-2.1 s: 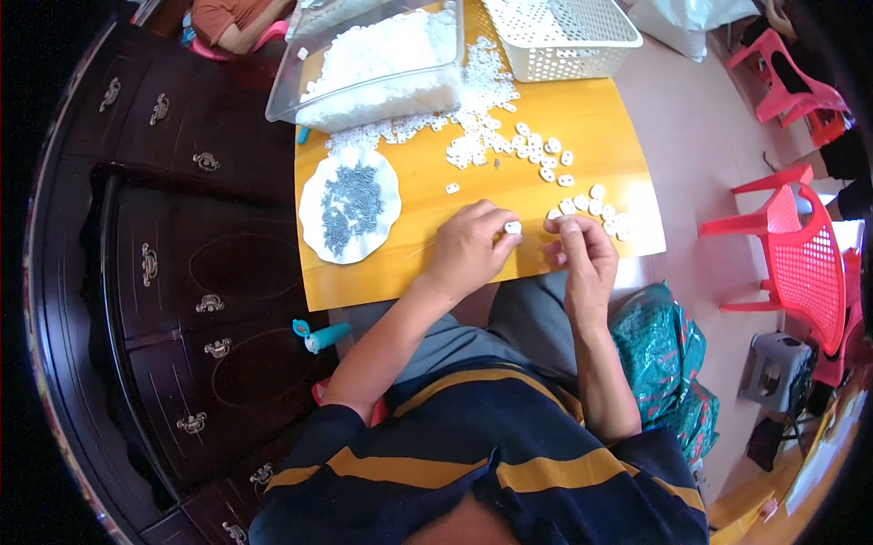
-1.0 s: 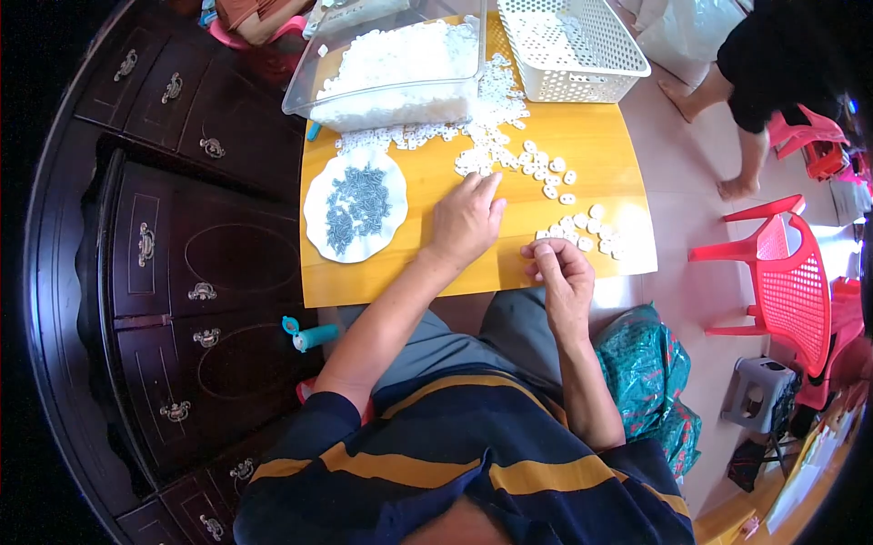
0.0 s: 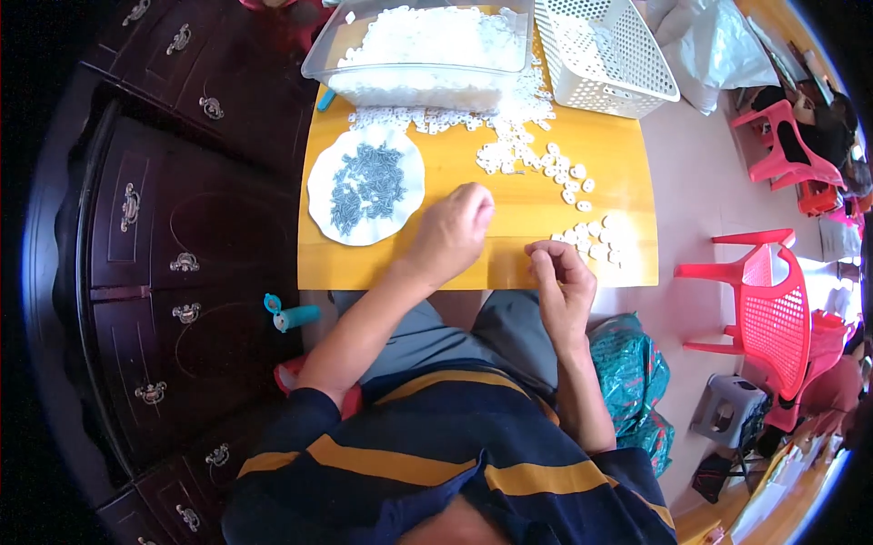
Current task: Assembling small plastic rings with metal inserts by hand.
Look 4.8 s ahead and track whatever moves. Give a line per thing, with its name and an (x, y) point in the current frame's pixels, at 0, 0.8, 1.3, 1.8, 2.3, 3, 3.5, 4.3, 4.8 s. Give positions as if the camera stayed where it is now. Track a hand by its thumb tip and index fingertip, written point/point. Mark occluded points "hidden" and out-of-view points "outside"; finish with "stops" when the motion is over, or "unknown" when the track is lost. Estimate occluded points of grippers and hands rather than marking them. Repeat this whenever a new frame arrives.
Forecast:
small white plastic insert: hidden hidden (517, 260) (515, 261) (514, 262) (584, 274) (563, 267) (537, 261) (536, 261)
white oval plastic shell: hidden hidden hidden hidden hidden hidden (545, 213) (532, 245) (538, 251)
left hand: (491, 208)/(484, 205) (449, 227)/(452, 223) (490, 240)/(492, 230) (504, 254)/(512, 238) (509, 255)/(516, 237) (563, 208)/(570, 198) (540, 209)/(545, 208) (526, 243)/(537, 236) (533, 248)/(541, 242)
right hand: (537, 254)/(535, 251) (481, 196)/(489, 194) (522, 262)/(519, 252) (523, 261)/(528, 256) (519, 261)/(526, 259) (591, 272)/(590, 265) (569, 268)/(568, 259) (545, 260)/(543, 253) (544, 259)/(543, 253)

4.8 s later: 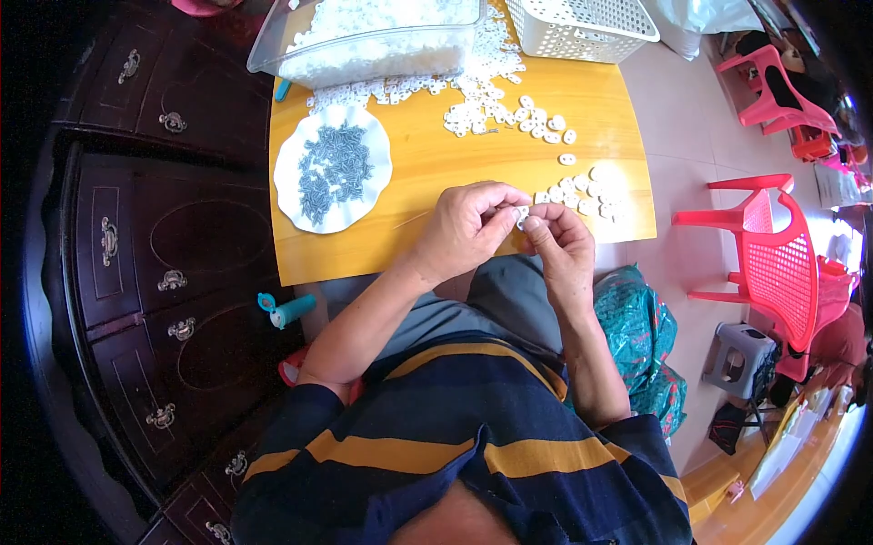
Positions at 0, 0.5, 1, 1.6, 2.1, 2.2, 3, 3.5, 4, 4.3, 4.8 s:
white oval plastic shell: (521, 213) (518, 219) (521, 210) (521, 213) (518, 217) (519, 218) (518, 224) (514, 229) (572, 216) (585, 209) (586, 206)
left hand: (515, 210)/(524, 203) (513, 213)/(525, 206) (513, 225)/(524, 195) (513, 219)/(516, 198) (516, 230)/(521, 196) (515, 233)/(521, 195) (517, 234)/(527, 212) (516, 235)/(524, 219) (495, 194)/(495, 178) (496, 141)/(493, 136) (512, 127)/(505, 126)
right hand: (529, 221)/(527, 214) (524, 219)/(518, 216) (529, 213)/(523, 210) (536, 214)/(524, 215) (533, 217)/(522, 220) (532, 218)/(522, 222) (531, 221)/(520, 230) (526, 227)/(518, 235) (576, 213)/(572, 221) (595, 215)/(596, 219) (596, 212)/(600, 217)

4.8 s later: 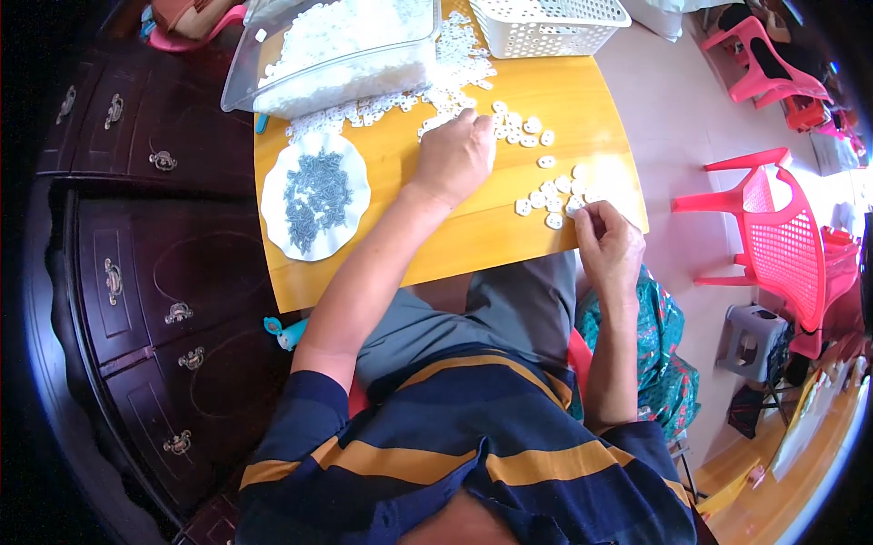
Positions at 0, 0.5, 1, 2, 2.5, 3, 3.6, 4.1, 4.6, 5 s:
small white plastic insert: hidden hidden hidden hidden (498, 226) (498, 236) (496, 237) (496, 235) (526, 222) (549, 217)
left hand: (490, 135)/(483, 135) (460, 218)/(454, 218) (423, 222)/(422, 215) (431, 226)/(431, 222) (469, 235)/(472, 222) (485, 235)/(489, 217) (486, 235)/(490, 219) (488, 236)/(493, 220) (484, 215)/(488, 191) (526, 173)/(530, 163)
right hand: (584, 213)/(589, 218) (541, 183)/(544, 177) (444, 166)/(444, 157) (458, 197)/(466, 192) (501, 229)/(499, 223) (505, 236)/(499, 230) (503, 237)/(496, 233) (500, 236)/(498, 233) (535, 218)/(535, 214) (560, 218)/(553, 207)

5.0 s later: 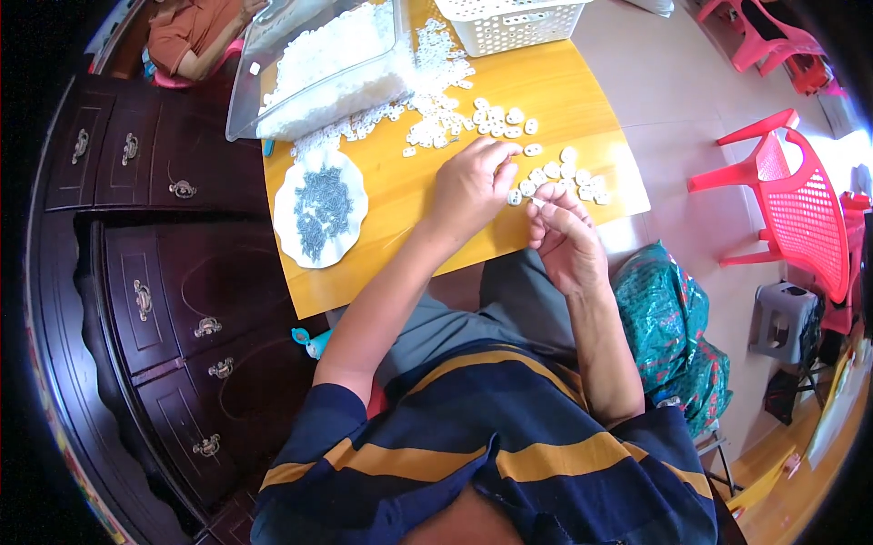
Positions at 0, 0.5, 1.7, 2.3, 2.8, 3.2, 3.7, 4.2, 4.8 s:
small white plastic insert: (537, 203) (546, 197) (561, 188) (540, 195) (516, 210) (513, 210) hidden hidden hidden
white oval plastic shell: (533, 150) hidden (559, 257) (513, 228) (492, 207) (502, 209) (502, 211) stops
left hand: (513, 164)/(516, 153) (533, 153)/(527, 147) (563, 260)/(563, 251) (512, 231)/(517, 216) (492, 212)/(493, 199) (497, 215)/(501, 200) stops
right hand: (548, 204)/(540, 193) (552, 204)/(550, 189) (568, 189)/(559, 187) (550, 195)/(544, 194) (523, 210)/(520, 211) (519, 211)/(516, 212) (509, 217)/(504, 210) stops

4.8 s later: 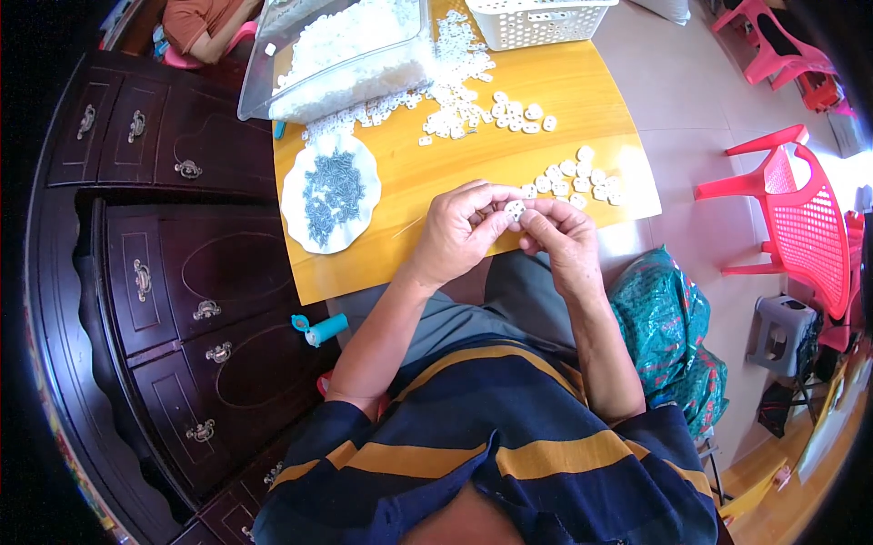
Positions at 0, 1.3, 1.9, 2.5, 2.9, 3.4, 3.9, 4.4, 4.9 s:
white oval plastic shell: (514, 210) (515, 210) (518, 215) (518, 217) (520, 213) (554, 273) (537, 267) (521, 262) (519, 259)
left hand: (511, 212)/(523, 197) (516, 227)/(523, 198) (522, 224)/(524, 199) (520, 225)/(522, 207) (520, 224)/(528, 197) (526, 224)/(536, 189) (535, 256)/(541, 196) (519, 249)/(521, 193) (501, 246)/(511, 223)
right hand: (526, 214)/(516, 206) (527, 209)/(518, 216) (534, 207)/(522, 213) (530, 209)/(518, 216) (535, 206)/(523, 211) (564, 255)/(552, 254) (565, 231)/(536, 219) (548, 234)/(517, 226) (548, 233)/(515, 227)

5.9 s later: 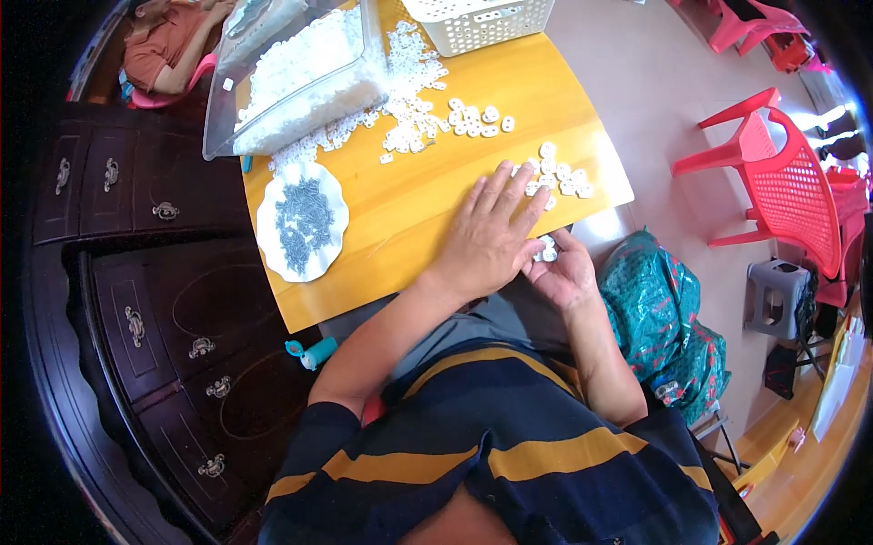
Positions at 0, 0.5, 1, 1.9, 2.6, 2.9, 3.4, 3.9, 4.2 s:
bunch of assembled white plastic rings: (557, 177) (556, 172) (562, 174) (563, 175) (570, 249) (560, 241) (563, 243) (567, 245) (577, 254)
left hand: (539, 248)/(549, 196) (548, 291)/(564, 240) (551, 236)/(560, 181) (587, 252)/(598, 198) (580, 283)/(595, 240) (558, 197)/(567, 157) (578, 258)/(595, 229) (553, 240)/(574, 223) (517, 220)/(533, 206)
right hand: (556, 220)/(532, 208) (561, 219)/(536, 210) (563, 218)/(542, 204) (577, 214)/(551, 196) (579, 218)/(562, 207) (576, 214)/(559, 200) (584, 219)/(570, 210) (573, 216)/(561, 210) (587, 229)/(577, 225)

